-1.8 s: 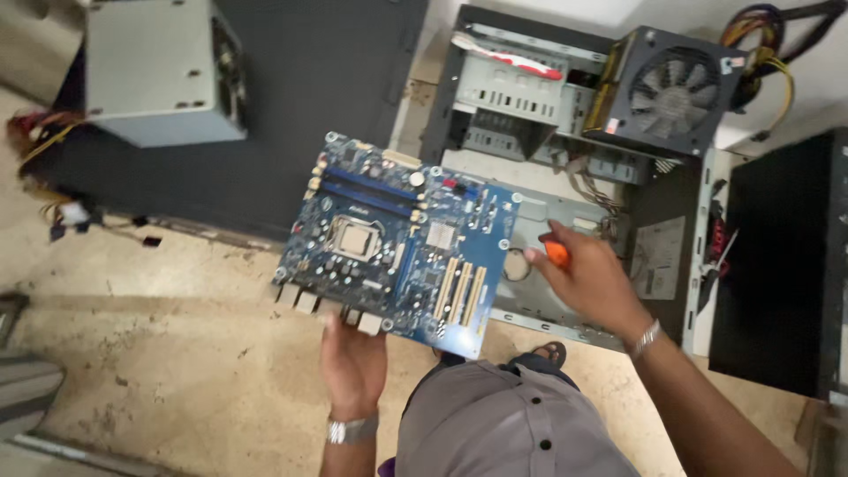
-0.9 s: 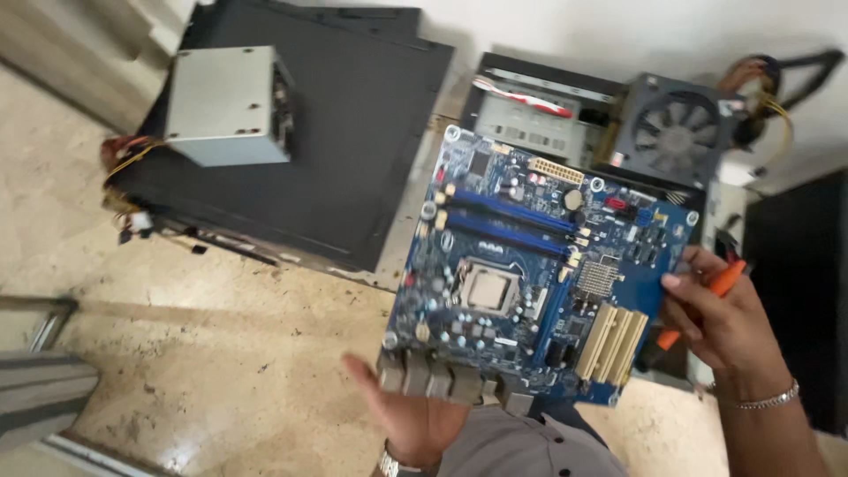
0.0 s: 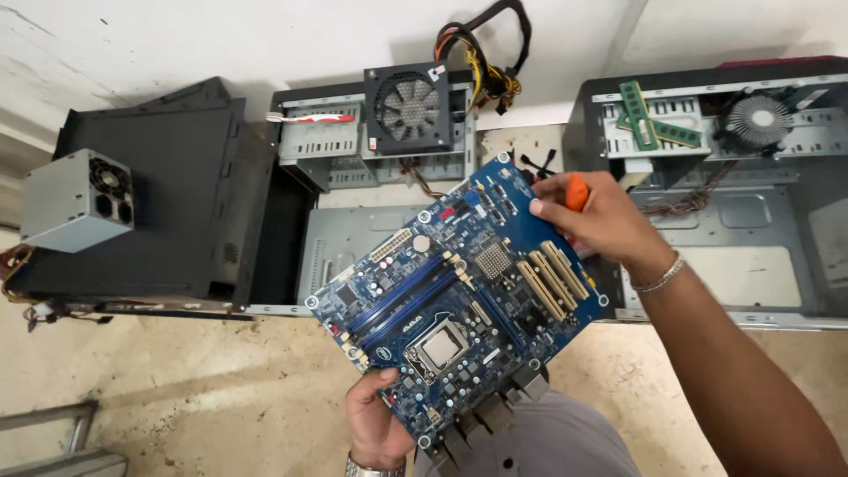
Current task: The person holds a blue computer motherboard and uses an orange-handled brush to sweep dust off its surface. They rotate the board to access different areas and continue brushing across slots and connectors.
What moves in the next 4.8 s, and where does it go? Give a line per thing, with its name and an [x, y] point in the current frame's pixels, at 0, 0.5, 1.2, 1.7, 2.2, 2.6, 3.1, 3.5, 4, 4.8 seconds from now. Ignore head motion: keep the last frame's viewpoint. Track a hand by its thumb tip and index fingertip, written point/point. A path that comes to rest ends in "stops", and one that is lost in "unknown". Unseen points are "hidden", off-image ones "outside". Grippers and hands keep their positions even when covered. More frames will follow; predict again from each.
blue computer motherboard: [457, 305] [474, 268] [498, 247] [506, 241] [520, 234] [512, 248] [507, 256] [536, 262] [591, 280] [631, 260]
orange-handled brush: [576, 199] [635, 306] [547, 251] [480, 278] [454, 317] [498, 291] [455, 375] [561, 321] [776, 352] outside
left hand: [396, 373]/[410, 369] [450, 346]/[463, 318] [497, 351]/[488, 327] [471, 327]/[479, 287] [477, 338]/[492, 313] [454, 343]/[469, 341] [469, 346]/[478, 316] [496, 362]/[504, 347] [550, 367]/[546, 319] [579, 351]/[586, 313]
right hand: [533, 205]/[532, 196] [665, 324]/[642, 323] [492, 230]/[495, 227] [438, 254]/[430, 269] [402, 284]/[415, 266] [445, 271]/[441, 290] [423, 329]/[424, 313] [524, 297]/[504, 307] [686, 316]/[703, 292] outside/[759, 467]

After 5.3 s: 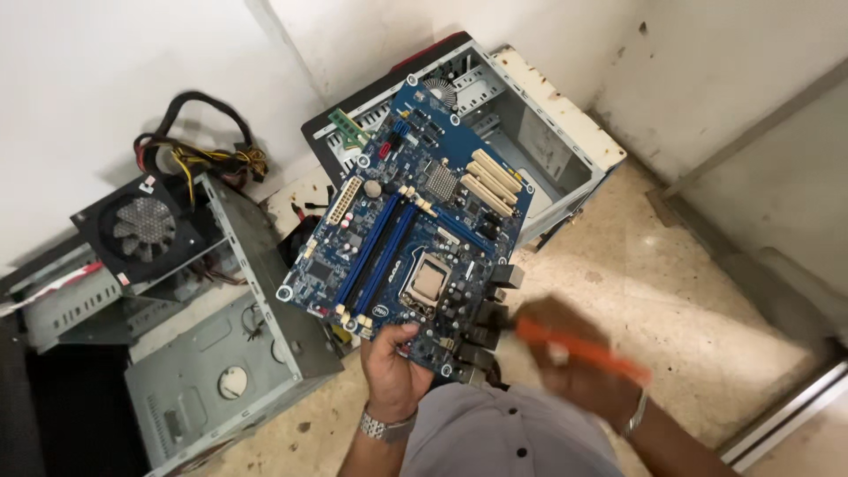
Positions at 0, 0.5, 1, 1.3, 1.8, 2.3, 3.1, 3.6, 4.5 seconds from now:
blue computer motherboard: [413, 232] [398, 205] [378, 199] [398, 206] [405, 187] [432, 191] [432, 225] [389, 276] [356, 265]
orange-handled brush: [563, 344] [532, 279] [489, 231] [450, 285] [507, 276] [549, 245] [542, 147] [493, 208] [436, 243]
left hand: [407, 326]/[408, 335] [391, 292]/[393, 296] [380, 294]/[368, 313] [413, 315]/[420, 298] [431, 305]/[443, 277] [484, 289]/[480, 276] [505, 323]/[494, 304] [466, 359]/[463, 346] [403, 378]/[406, 360]
right hand: [525, 328]/[514, 332] [495, 269]/[488, 272] [455, 238]/[454, 224] [452, 255]/[432, 265] [495, 290]/[461, 273] [551, 260]/[514, 243] [522, 169]/[532, 163] [481, 230]/[487, 220] [413, 264]/[412, 259]

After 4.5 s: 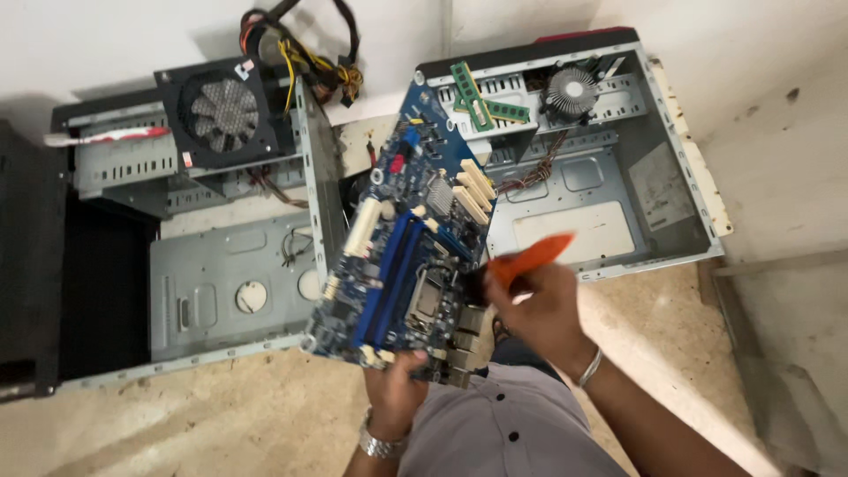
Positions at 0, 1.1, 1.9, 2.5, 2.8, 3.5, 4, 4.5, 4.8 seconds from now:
blue computer motherboard: [404, 238] [403, 230] [390, 231] [414, 233] [424, 246] [427, 250] [433, 251] [417, 239] [446, 252]
orange-handled brush: [517, 265] [500, 303] [525, 315] [503, 361] [522, 338] [506, 346] [503, 363] [475, 395] [530, 301]
left hand: [410, 366]/[421, 352] [411, 358]/[421, 349] [406, 361]/[413, 353] [420, 371]/[423, 367] [443, 377]/[429, 369] [430, 361]/[424, 373] [429, 369]/[415, 321] [410, 368]/[395, 315] [426, 376]/[400, 393]
right hand: [484, 277]/[483, 269] [460, 307]/[470, 294] [475, 295]/[487, 289] [447, 351]/[456, 339] [469, 307]/[481, 301] [445, 345]/[452, 313] [442, 364]/[444, 340] [424, 392]/[423, 370] [474, 289]/[479, 265]

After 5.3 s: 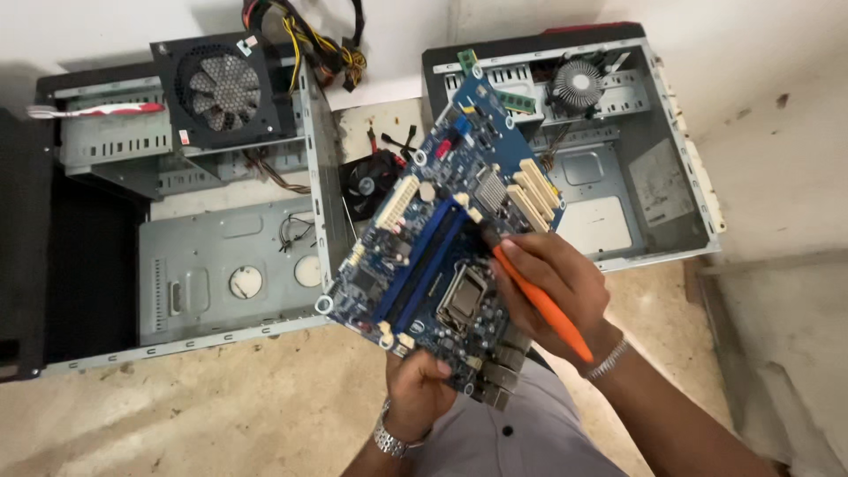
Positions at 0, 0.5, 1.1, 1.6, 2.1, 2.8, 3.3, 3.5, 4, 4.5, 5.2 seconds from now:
blue computer motherboard: [448, 241] [452, 229] [464, 228] [454, 256] [466, 230] [561, 223] [488, 234] [469, 229] [466, 237] [456, 245] [456, 246]
orange-handled brush: [533, 294] [605, 227] [634, 189] [619, 200] [650, 227] [646, 158] [632, 112] [681, 116] [567, 147] [536, 207] [488, 272]
left hand: [445, 361]/[442, 379] [447, 348]/[437, 367] [471, 349]/[479, 361] [484, 369]/[470, 315] [488, 349]/[487, 315] [444, 264]/[494, 210] [471, 282]/[466, 297] [470, 314]/[463, 289] [458, 312]/[420, 323] [446, 333]/[439, 291] [450, 341]/[451, 329]
right hand: [493, 264]/[505, 250] [552, 225]/[561, 198] [581, 210]/[586, 180] [571, 224]/[564, 198] [652, 203]/[602, 211] [634, 175]/[612, 170] [604, 103]/[601, 92] [618, 112]/[594, 106] [498, 146]/[512, 123] [475, 206]/[470, 198] [414, 275]/[417, 261]

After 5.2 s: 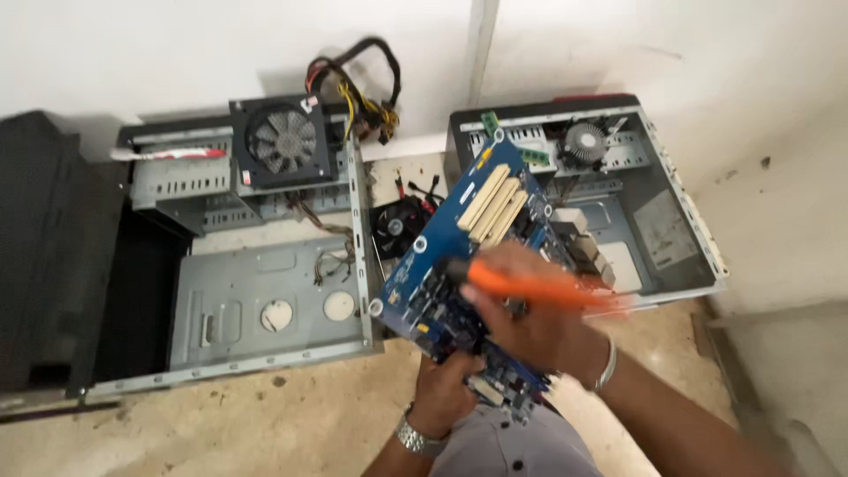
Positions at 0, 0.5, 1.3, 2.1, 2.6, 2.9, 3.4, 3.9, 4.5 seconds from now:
blue computer motherboard: [484, 278] [487, 282] [479, 278] [483, 283] [490, 288] [472, 269] [442, 249] [426, 244] [438, 285]
orange-handled brush: [533, 288] [574, 303] [540, 365] [515, 348] [501, 341] [548, 338] [552, 392] [526, 389] [628, 269]
left hand: [480, 369]/[480, 357] [467, 381]/[481, 374] [479, 364]/[472, 370] [471, 364]/[482, 369] [490, 360]/[487, 334] [456, 359]/[454, 363] [429, 345]/[431, 340] [423, 339]/[425, 314] [418, 348]/[415, 326]
right hand: [466, 290]/[468, 279] [510, 296]/[511, 293] [494, 366]/[476, 339] [467, 362]/[461, 333] [460, 356]/[448, 336] [481, 355]/[477, 337] [502, 383]/[494, 356] [484, 381]/[470, 352] [598, 274]/[585, 259]

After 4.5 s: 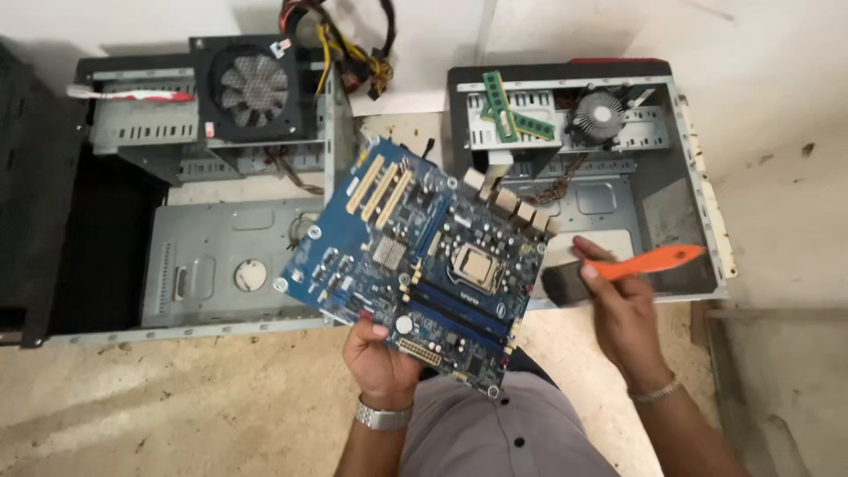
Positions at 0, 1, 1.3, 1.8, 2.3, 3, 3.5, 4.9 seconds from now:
blue computer motherboard: [413, 262] [482, 279] [491, 275] [486, 264] stops
orange-handled brush: [620, 269] [607, 223] [651, 229] [728, 268] [554, 463] [607, 413] [626, 368] [639, 276]
left hand: [386, 326]/[384, 304] [464, 335]/[447, 319] [467, 343]/[449, 313] [596, 335]/[605, 326] [593, 365]/[585, 376] [525, 398]/[510, 417] [545, 414]/[533, 421] [639, 342]/[617, 360]
right hand: [586, 271]/[576, 252] [587, 230]/[578, 223] [626, 235]/[610, 226] [685, 297]/[674, 282] [575, 427]/[546, 403] [562, 431]/[568, 391] [593, 367]/[597, 359] [615, 278]/[615, 268]

